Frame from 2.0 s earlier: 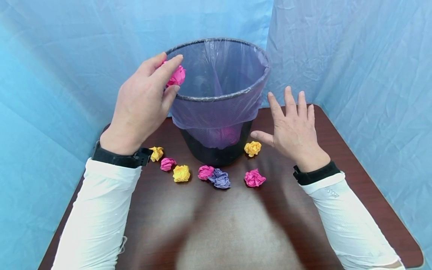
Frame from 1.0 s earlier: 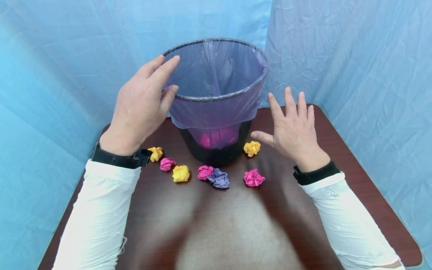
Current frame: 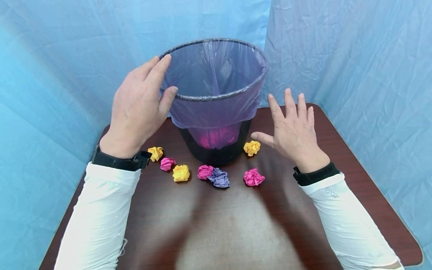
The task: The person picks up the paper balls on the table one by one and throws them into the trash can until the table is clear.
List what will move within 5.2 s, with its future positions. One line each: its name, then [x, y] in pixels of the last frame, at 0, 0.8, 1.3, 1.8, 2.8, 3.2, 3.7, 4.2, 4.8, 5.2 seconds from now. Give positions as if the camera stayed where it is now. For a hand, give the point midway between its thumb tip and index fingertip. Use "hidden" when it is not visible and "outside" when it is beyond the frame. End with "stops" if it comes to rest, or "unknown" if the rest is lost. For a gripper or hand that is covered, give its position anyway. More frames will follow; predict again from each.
left hand: [174, 73] [173, 84] [168, 90] [167, 95] unknown

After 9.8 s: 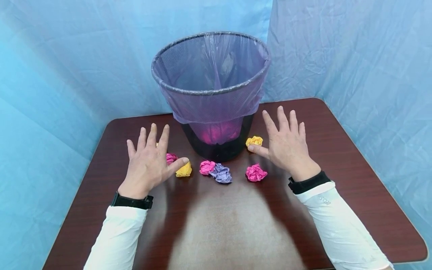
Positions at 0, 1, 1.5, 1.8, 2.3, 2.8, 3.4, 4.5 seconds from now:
right hand: [257, 129] [254, 140] [253, 145] [253, 149] [252, 157] [250, 163] [248, 170] [249, 175]

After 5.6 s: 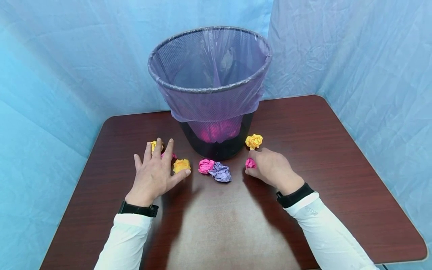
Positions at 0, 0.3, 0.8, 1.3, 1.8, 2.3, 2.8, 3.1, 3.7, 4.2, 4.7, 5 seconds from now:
pink crumpled paper ball: [251, 164] [253, 157] [255, 149] [256, 143] [257, 139] [260, 128] [265, 117] [268, 109] [273, 96] [276, 84] [274, 67] [264, 59]
right hand: [249, 166] [250, 159] [253, 150] [253, 145] [256, 139] [258, 129] [261, 119] [265, 109] [267, 97] [270, 86] [268, 69] [258, 62]

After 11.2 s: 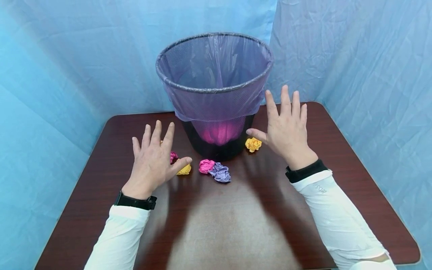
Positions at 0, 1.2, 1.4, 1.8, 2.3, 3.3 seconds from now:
right hand: [259, 113] [256, 126] [256, 128] [256, 131] [255, 136] unknown

